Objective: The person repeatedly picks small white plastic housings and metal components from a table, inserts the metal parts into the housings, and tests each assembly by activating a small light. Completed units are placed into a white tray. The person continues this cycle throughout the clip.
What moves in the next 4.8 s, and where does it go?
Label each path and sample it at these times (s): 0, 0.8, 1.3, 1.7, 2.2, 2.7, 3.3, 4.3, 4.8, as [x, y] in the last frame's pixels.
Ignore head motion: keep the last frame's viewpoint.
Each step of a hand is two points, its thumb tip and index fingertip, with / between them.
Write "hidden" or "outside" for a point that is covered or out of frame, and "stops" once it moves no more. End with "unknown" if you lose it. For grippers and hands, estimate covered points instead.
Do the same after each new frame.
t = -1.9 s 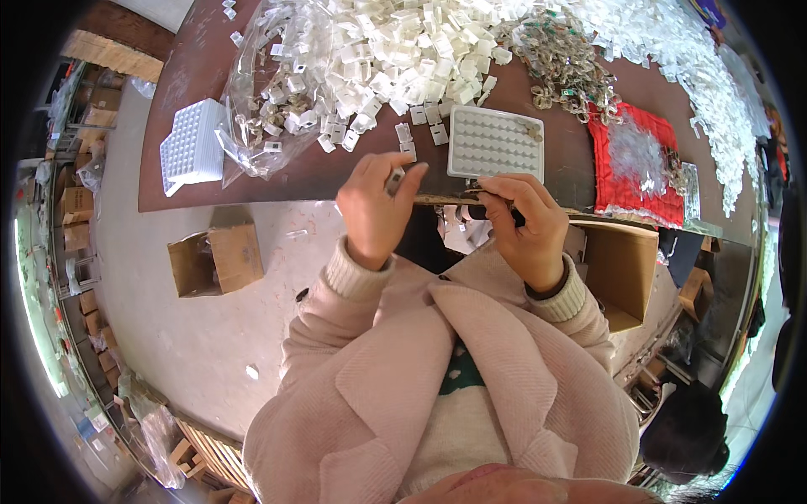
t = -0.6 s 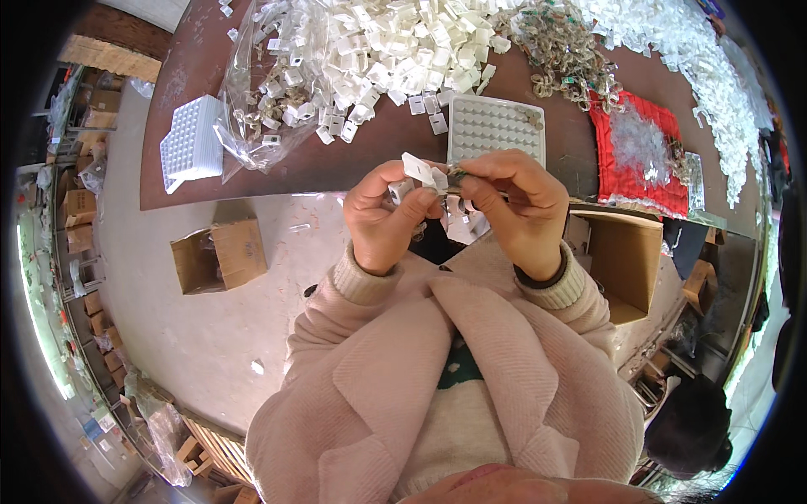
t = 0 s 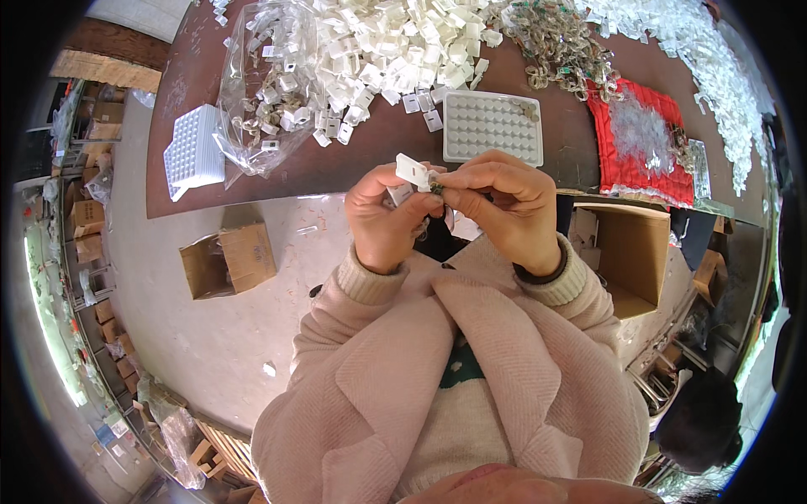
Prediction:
white hinged plastic housing: [416, 174] [419, 154] [415, 155] [429, 157] [446, 159] [452, 156] [452, 171] [448, 155] [441, 161]
LED wire with circuit board: [436, 184] [440, 186] [429, 184] [451, 204] [459, 206] [465, 208] [465, 214] [462, 205] [449, 215]
white LED light unit: [400, 194] [398, 192] [393, 192] [405, 182] [416, 179] [421, 179] [424, 182] [418, 178] [414, 187]
left hand: [432, 198]/[415, 174] [426, 179]/[410, 166] [415, 181]/[404, 173] [422, 174]/[415, 165] [430, 171]/[434, 166] [436, 168]/[441, 162] [442, 177]/[441, 167] [434, 171]/[435, 160] [428, 178]/[429, 169]
right hand: [449, 198]/[443, 176] [452, 187]/[449, 163] [442, 198]/[440, 177] [506, 150]/[504, 136] [532, 121]/[536, 110] [521, 119]/[521, 108] [475, 174]/[463, 153] [469, 163]/[468, 149] [453, 198]/[450, 173]

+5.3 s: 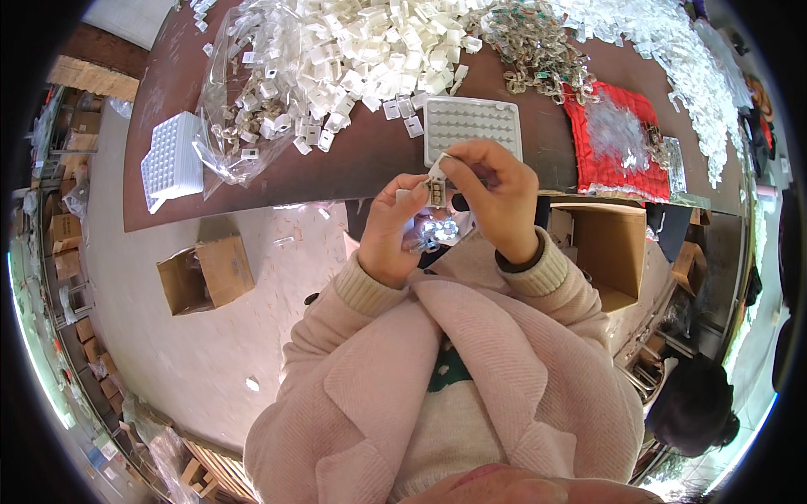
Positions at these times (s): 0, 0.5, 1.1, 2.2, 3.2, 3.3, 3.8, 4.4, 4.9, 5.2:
white hinged plastic housing: [436, 180] [424, 187] [419, 186] [462, 203] [464, 200] [462, 202] [454, 205] hidden hidden hidden
LED wire with circuit board: [440, 231] [431, 230] [428, 231] [459, 242] [457, 237] [453, 238] [444, 240] hidden hidden hidden
white LED light unit: [403, 198] [398, 194] hidden [434, 203] [429, 204] [427, 205] [419, 208] hidden hidden hidden
white hinged plastic housing: hidden hidden hidden hidden hidden hidden hidden hidden [412, 82] [405, 106]
left hand: [415, 188]/[423, 180] [404, 180]/[418, 174] [392, 187]/[413, 171] [448, 196]/[452, 193] [449, 201]/[450, 187] [449, 203]/[450, 190] [446, 211]/[442, 195] [279, 85]/[259, 66] [357, 133]/[353, 117] [394, 131]/[382, 101]
right hand: [446, 167]/[446, 156] [436, 208]/[432, 187] [435, 203]/[433, 187] [594, 163]/[593, 152] [488, 200]/[487, 177] [485, 212]/[482, 189] [477, 209]/[477, 198] [446, 108]/[441, 92] [421, 77]/[419, 68] [420, 96]/[419, 92]

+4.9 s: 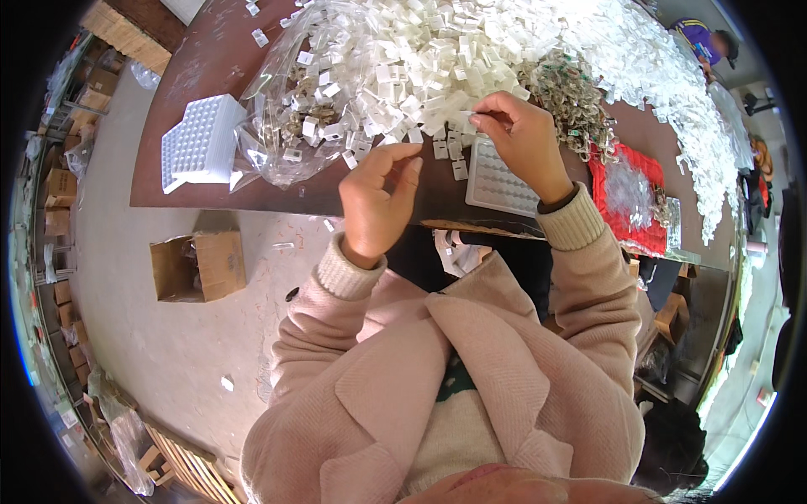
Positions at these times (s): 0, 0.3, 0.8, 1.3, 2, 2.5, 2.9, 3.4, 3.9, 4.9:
white hinged plastic housing: [468, 121] [462, 144] [454, 193] [495, 223] [476, 210] [470, 209] [460, 207] [454, 198] [458, 209] [449, 191]
LED wire with circuit board: hidden hidden [552, 136] [584, 176] [495, 234] [492, 229] [474, 226] [477, 230] [475, 230] [470, 233]
left hand: [414, 160]/[414, 144] [447, 165]/[444, 136] [446, 212]/[442, 191] [486, 238]/[493, 217] [465, 223]/[480, 205] [473, 236]/[467, 214] [463, 232]/[455, 217] [453, 224]/[445, 211] [456, 230]/[445, 220] [438, 207]/[438, 195]
right hand: [477, 119]/[477, 110] [478, 138]/[475, 134] [568, 143]/[569, 131] [590, 186]/[602, 168] [506, 229]/[503, 208] [502, 232]/[506, 218] [488, 242]/[486, 227] [473, 234]/[483, 215] [482, 232]/[493, 217] [550, 163]/[551, 152]

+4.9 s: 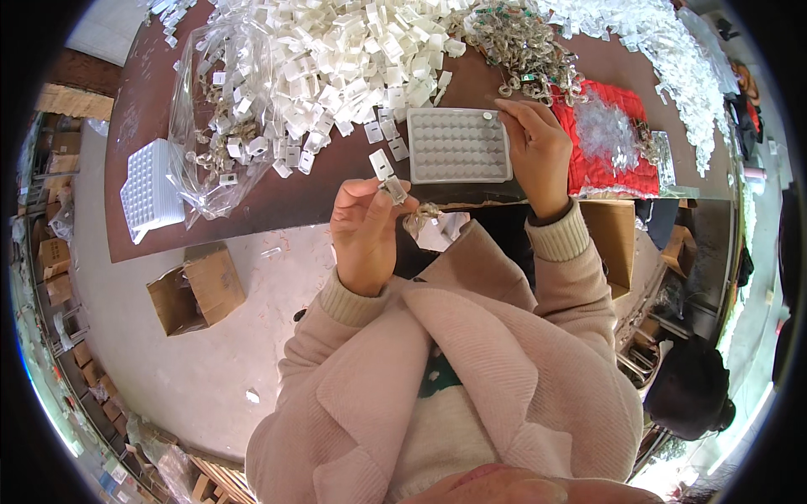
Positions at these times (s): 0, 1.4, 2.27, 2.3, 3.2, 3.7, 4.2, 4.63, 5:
white hinged plastic housing: [387, 176] [414, 188] [377, 185] [378, 185] [425, 194] [442, 191] [434, 198] [438, 210] [427, 214]
LED wire with circuit board: [420, 217] [425, 237] [399, 233] [399, 233] [436, 245] [451, 243] [437, 254] [431, 260] [431, 253]
white plastic battery tray: [459, 145] [459, 145] [478, 132] [495, 128] hidden hidden hidden hidden hidden
left hand: [378, 197]/[376, 184] [399, 207]/[400, 192] [361, 204]/[367, 193] [361, 204]/[367, 194] [408, 214]/[413, 198] [422, 208]/[428, 197] [415, 213]/[421, 201] [415, 219]/[423, 206] [403, 212]/[420, 195]
right hand: [504, 117]/[501, 104] [443, 207]/[428, 187] [505, 172]/[514, 166] [522, 177]/[531, 171] [512, 182]/[514, 168] [483, 197]/[486, 189] [450, 220]/[448, 205] [445, 190]/[440, 179] [443, 234]/[438, 219]

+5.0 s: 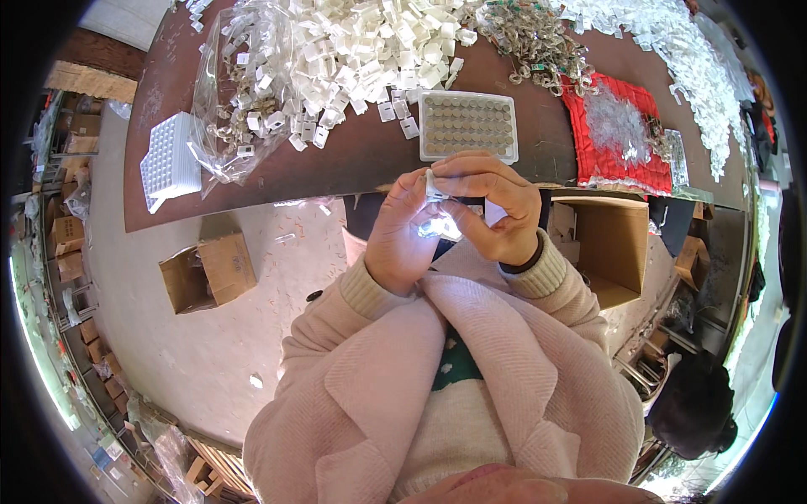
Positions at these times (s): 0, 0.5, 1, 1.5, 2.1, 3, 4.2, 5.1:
white hinged plastic housing: [432, 185] [441, 188] [430, 189] [455, 200] [471, 201] [466, 210] hidden hidden
LED wire with circuit board: [435, 226] [442, 232] [430, 228] [452, 235] [480, 233] [460, 237] hidden hidden
LED wire with circuit board: hidden hidden hidden hidden hidden hidden [474, 186] [445, 170]
left hand: [410, 184]/[427, 169] [416, 188]/[432, 178] [403, 188]/[426, 172] [439, 191]/[449, 192] [454, 203]/[462, 188] [447, 208]/[448, 192] [470, 188]/[470, 164] [400, 138]/[401, 129]
right hand: [447, 205]/[441, 187] [454, 186]/[449, 169] [444, 200]/[441, 190] [564, 180]/[566, 165] [557, 180]/[559, 174] [481, 199]/[476, 194] [490, 194]/[492, 184] [457, 183]/[457, 163]

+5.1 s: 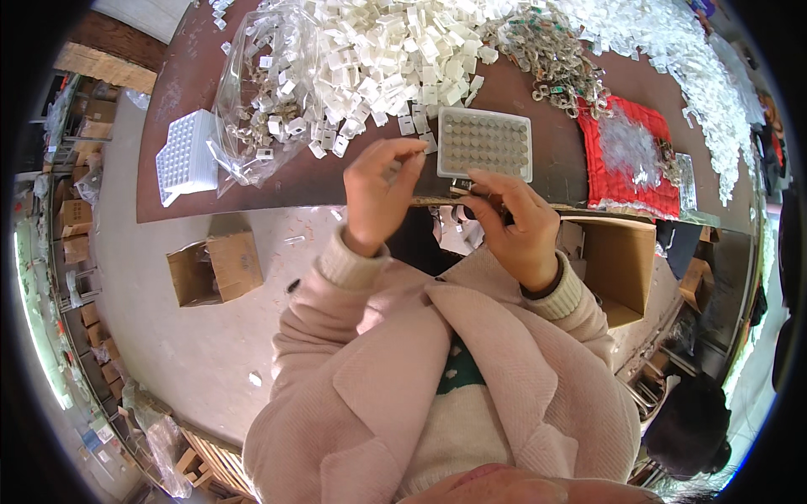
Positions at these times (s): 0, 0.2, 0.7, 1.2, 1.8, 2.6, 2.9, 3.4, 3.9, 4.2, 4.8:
white hinged plastic housing: hidden hidden [393, 196] [404, 211] [393, 215] hidden hidden hidden hidden hidden hidden
LED wire with circuit board: [462, 188] [464, 190] [449, 203] [453, 196] [434, 206] [431, 205] [450, 227] [444, 229] [453, 230] [451, 237] [451, 229]
white hinged plastic housing: hidden hidden [427, 173] [433, 175] [415, 187] [419, 180] [426, 180] [431, 180] [444, 175] stops
left hand: [419, 153]/[421, 143] [411, 132]/[417, 127] [416, 187]/[411, 168] [430, 203]/[426, 181] [427, 214]/[408, 197] [420, 205]/[409, 195] [422, 197]/[418, 186] [422, 194]/[419, 182] [433, 196]/[434, 183] [433, 199]/[434, 188] [424, 192]/[427, 183]
right hand: [472, 200]/[474, 182] [477, 198]/[479, 185] [464, 213]/[465, 195] [466, 202]/[468, 190] [448, 217]/[445, 202] [441, 218]/[441, 196] [487, 189]/[484, 174] [486, 170]/[482, 159] [464, 202]/[461, 184] [460, 202]/[452, 186] [465, 182]/[461, 172]

